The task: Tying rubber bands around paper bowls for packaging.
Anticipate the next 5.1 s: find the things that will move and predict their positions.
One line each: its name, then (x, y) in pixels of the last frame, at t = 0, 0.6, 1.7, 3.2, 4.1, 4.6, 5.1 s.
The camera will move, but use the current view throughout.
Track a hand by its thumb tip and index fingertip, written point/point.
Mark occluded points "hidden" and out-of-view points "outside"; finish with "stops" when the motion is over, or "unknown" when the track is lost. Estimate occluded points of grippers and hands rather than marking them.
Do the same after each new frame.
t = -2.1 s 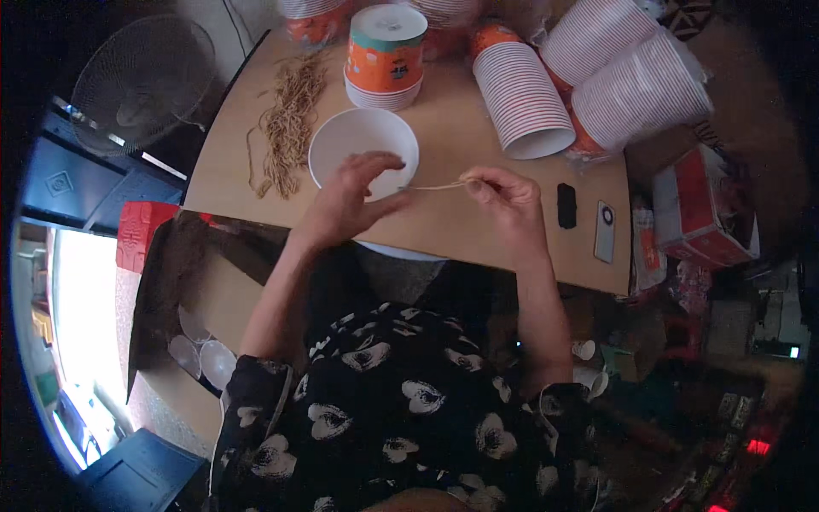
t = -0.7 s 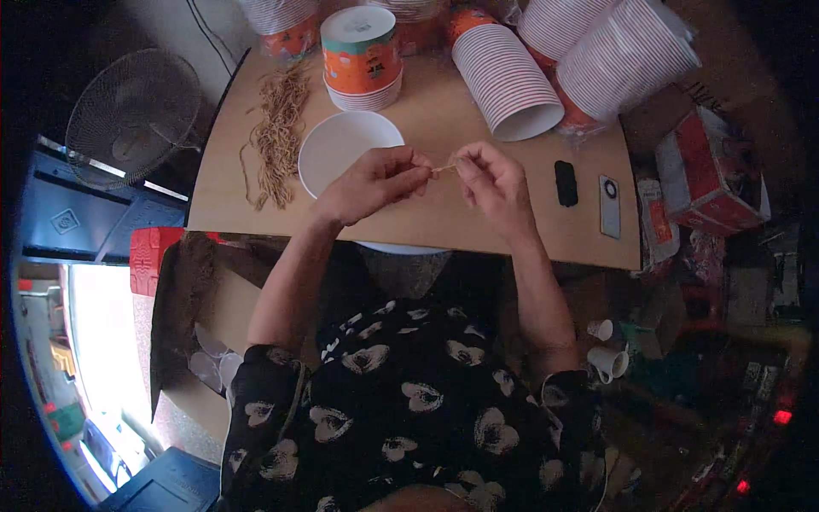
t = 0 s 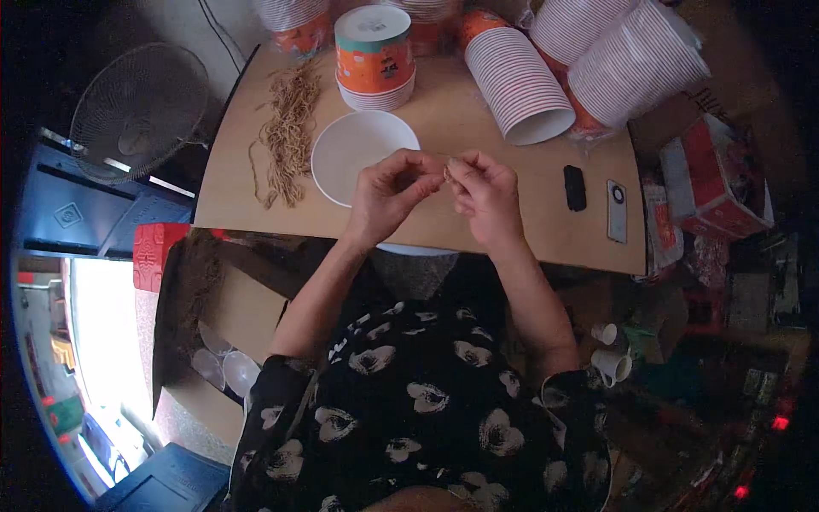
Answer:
left hand: (435, 179)/(438, 165) (427, 182)/(424, 172) (416, 166)/(422, 162) (430, 184)/(432, 180) stops
right hand: (454, 162)/(454, 171) (442, 169)/(445, 173) (459, 158)/(455, 154) (446, 178)/(448, 185) (442, 180)/(441, 180) stops

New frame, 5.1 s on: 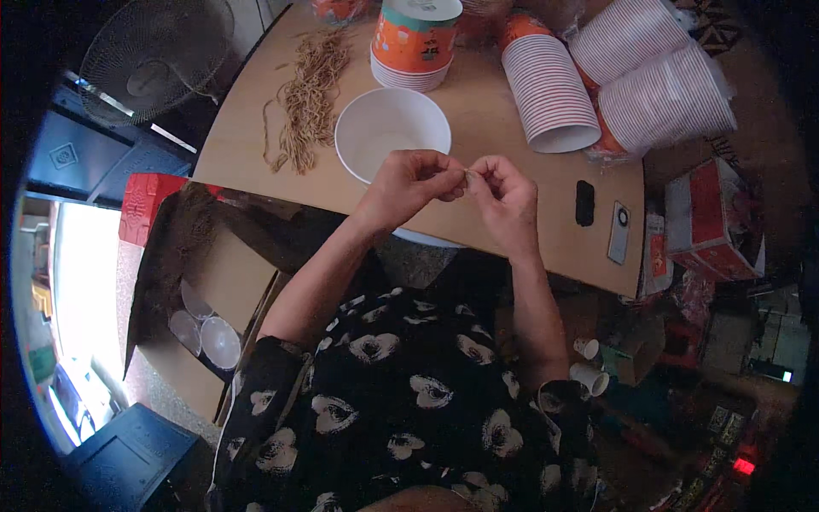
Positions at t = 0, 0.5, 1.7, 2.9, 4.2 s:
left hand: (460, 175)/(462, 177) (462, 181)/(465, 181) (461, 190)/(461, 183) stops
right hand: (470, 175)/(472, 175) (473, 179)/(473, 182) (472, 189)/(471, 187) (491, 175)/(479, 180) (479, 181)/(473, 184)

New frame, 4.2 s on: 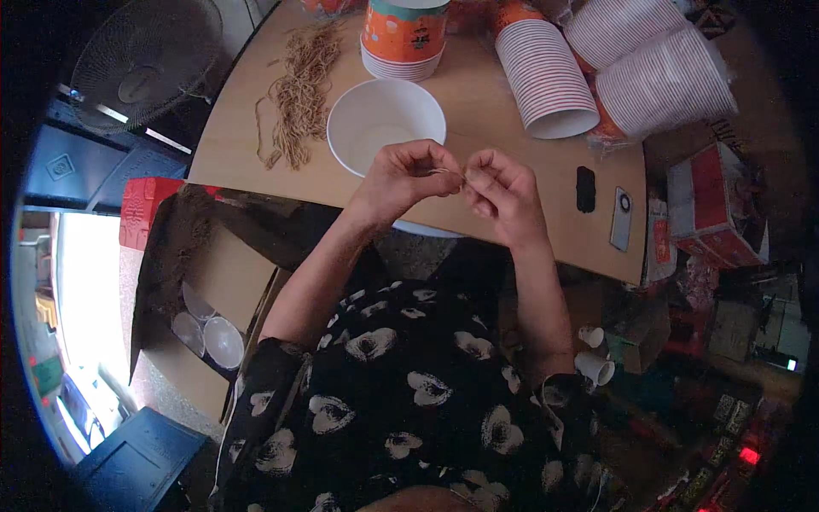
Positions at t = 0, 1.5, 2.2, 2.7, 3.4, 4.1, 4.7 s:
orange paper bowl with white interior: (385, 127) (385, 127) (385, 127) (385, 127) (397, 124) (417, 102) (414, 104)
tan twine strand: (462, 177) (468, 177) (477, 175) (497, 196) (524, 175) (513, 100) (459, 230)
left hand: (458, 180)/(457, 175) (455, 180)/(460, 151) (457, 174)/(470, 160) (464, 192)/(461, 187) (423, 191)/(424, 163) (482, 178)/(488, 153) (448, 250)/(446, 243)
right hand: (474, 168)/(468, 172) (478, 169)/(476, 175) (494, 180)/(492, 184) (518, 207)/(522, 212) (636, 215)/(626, 215) (576, 142)/(566, 142) (473, 220)/(486, 180)

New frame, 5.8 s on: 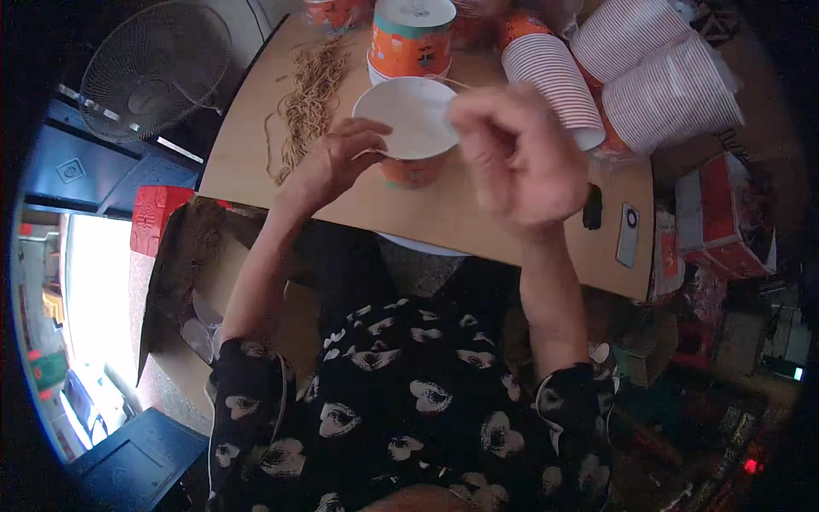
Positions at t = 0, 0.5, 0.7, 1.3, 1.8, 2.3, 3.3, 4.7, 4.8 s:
orange paper bowl with white interior: (408, 129) (395, 141) (394, 142) (391, 148) (406, 151) (423, 163) stops
tan twine strand: (458, 84) (401, 153) (401, 154) (420, 169) (450, 175) (448, 203) (407, 161) (445, 154) (446, 152)
left hand: (376, 157)/(381, 142) (377, 161)/(379, 152) (381, 163)/(381, 154) (403, 174)/(405, 168) (412, 200)/(412, 195) (381, 141)/(400, 152) (413, 161)/(432, 153) (435, 157)/(443, 173) (435, 156)/(443, 173)
right hand: (460, 114)/(464, 100) (404, 165)/(412, 159) (401, 165)/(411, 161) (421, 180)/(425, 175) (444, 225)/(446, 214) (451, 235)/(443, 216) (442, 162)/(435, 161) (468, 147)/(465, 143) (469, 146)/(467, 144)

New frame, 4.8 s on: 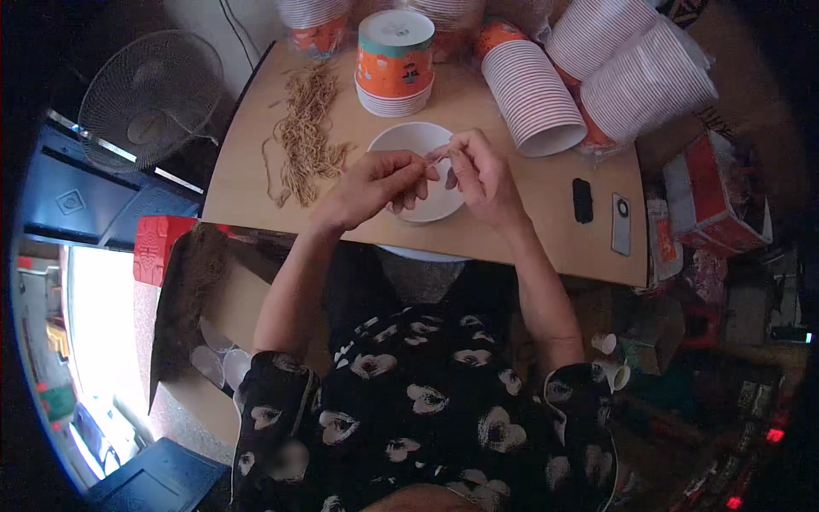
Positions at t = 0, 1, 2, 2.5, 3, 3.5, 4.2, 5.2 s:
tan twine strand: (433, 161) (424, 158) (418, 167) (424, 171) (425, 182) (427, 181) (434, 179) (438, 176)
left hand: (422, 166)/(432, 181) (408, 170)/(412, 164) (410, 180)/(408, 171) (409, 180)/(409, 174) (416, 190)/(418, 182) (414, 185)/(417, 183) (429, 192)/(427, 184) (421, 181)/(427, 183)
right hand: (453, 154)/(451, 152) (431, 153)/(425, 153) (427, 166)/(421, 166) (442, 185)/(440, 173) (433, 189)/(433, 181) (433, 186)/(433, 181) (442, 181)/(439, 183) (454, 169)/(447, 161)

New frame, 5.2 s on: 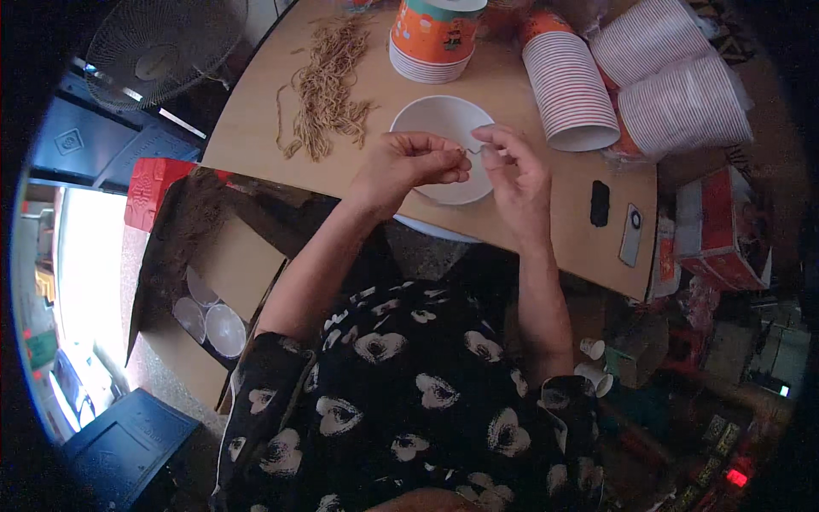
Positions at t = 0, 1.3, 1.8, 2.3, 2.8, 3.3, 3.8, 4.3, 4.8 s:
right hand: (492, 146)/(485, 137) (491, 148)/(489, 148) (507, 148)/(503, 147) (479, 163)/(472, 163) (497, 161)/(496, 155) (473, 144)/(467, 141) (469, 145)/(463, 147) (480, 134)/(471, 133) (460, 175)/(476, 162)

